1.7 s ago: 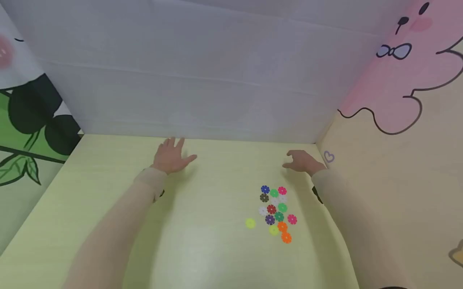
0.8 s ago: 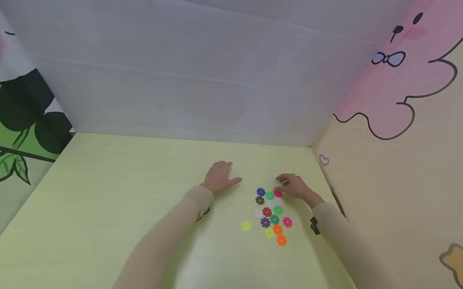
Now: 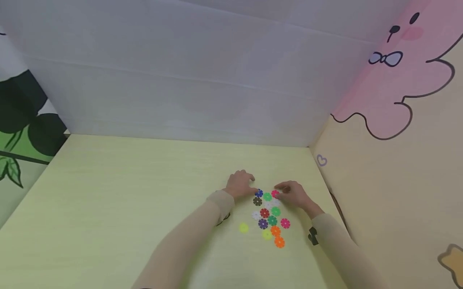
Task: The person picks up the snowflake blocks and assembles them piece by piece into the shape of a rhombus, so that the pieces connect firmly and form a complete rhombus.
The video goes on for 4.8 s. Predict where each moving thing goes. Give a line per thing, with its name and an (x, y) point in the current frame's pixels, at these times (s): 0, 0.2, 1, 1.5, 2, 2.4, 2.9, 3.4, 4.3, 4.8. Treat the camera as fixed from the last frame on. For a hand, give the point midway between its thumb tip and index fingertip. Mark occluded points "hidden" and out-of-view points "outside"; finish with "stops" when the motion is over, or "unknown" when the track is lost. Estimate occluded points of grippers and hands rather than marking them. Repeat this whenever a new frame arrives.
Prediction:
blue snowflake block: (259, 193) (259, 193) (260, 191) (259, 190) (252, 187) (247, 182) (240, 184) (234, 184) (222, 184) (221, 186)
pink snowflake block: (276, 193) (275, 194) (276, 193) (275, 193) (275, 193) (272, 189) (261, 188) (252, 187) (232, 183) (228, 185)
left hand: (250, 185) (252, 188) (254, 191) (254, 190) (246, 185) (240, 180) (233, 181) (227, 181) (214, 181) (214, 183)
right hand: (269, 191) (268, 191) (269, 192) (269, 191) (269, 191) (266, 188) (255, 187) (246, 186) (227, 182) (223, 184)

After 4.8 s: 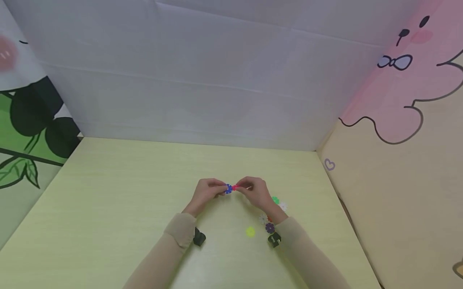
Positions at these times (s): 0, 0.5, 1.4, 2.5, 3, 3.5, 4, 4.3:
right hand: (229, 187) (228, 187) (227, 188) (228, 186) (227, 185) (242, 186) (260, 194) (270, 198)

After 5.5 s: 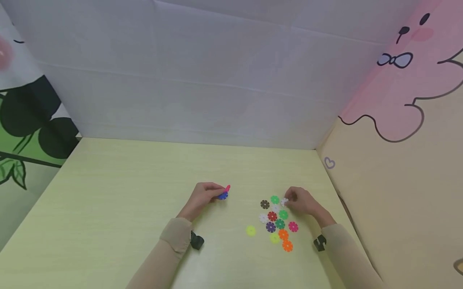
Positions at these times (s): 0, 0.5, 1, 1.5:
white snowflake block: (285, 201) (273, 190) (249, 187) (241, 186)
right hand: (279, 200) (266, 187) (243, 184) (236, 182)

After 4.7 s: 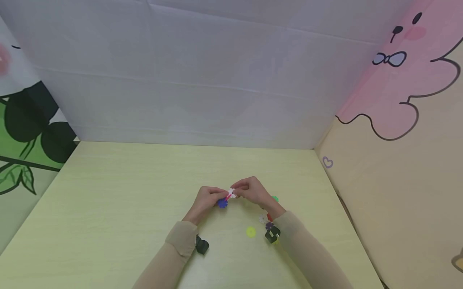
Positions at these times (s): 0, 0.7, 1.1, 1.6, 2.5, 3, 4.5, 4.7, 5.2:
blue snowflake block: (222, 204) (221, 205) (216, 204) (214, 203) (213, 204) (212, 204) (216, 206) stops
pink snowflake block: (228, 197) (226, 198) (220, 197) (219, 196) (218, 197) (217, 197) (221, 198) stops
white snowflake block: (231, 193) (231, 193) (225, 192) (223, 192) (222, 192) (221, 192) (225, 194) stops
light green snowflake block: (275, 198) (275, 198) (275, 198) (275, 198) (276, 199) (277, 198) (243, 189) (239, 188) (234, 190)
left hand: (222, 192) (222, 192) (216, 192) (214, 191) (212, 192) (212, 192) (216, 193) stops
right hand: (226, 189) (228, 188) (249, 188) (267, 197) (268, 199) (270, 197) (238, 187) (234, 186) (229, 188)

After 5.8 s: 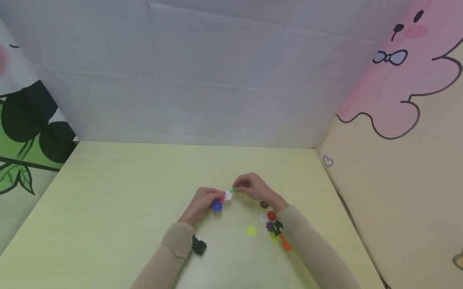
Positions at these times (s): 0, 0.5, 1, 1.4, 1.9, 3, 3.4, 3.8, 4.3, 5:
right hand: (227, 189) (226, 190) (225, 192) (224, 191) (225, 190) (223, 191) (224, 189) (225, 189) (245, 191) (261, 197)

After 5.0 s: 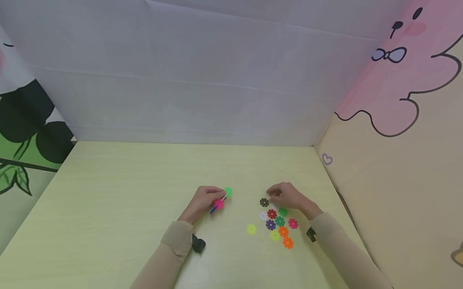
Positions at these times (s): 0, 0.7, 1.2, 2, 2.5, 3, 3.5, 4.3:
white snowflake block: (274, 206) (274, 206) (275, 205) (274, 195) (258, 189) (241, 189) (234, 190) (233, 191)
right hand: (261, 196) (267, 204) (268, 204) (266, 194) (252, 188) (236, 189) (231, 190) (228, 190)

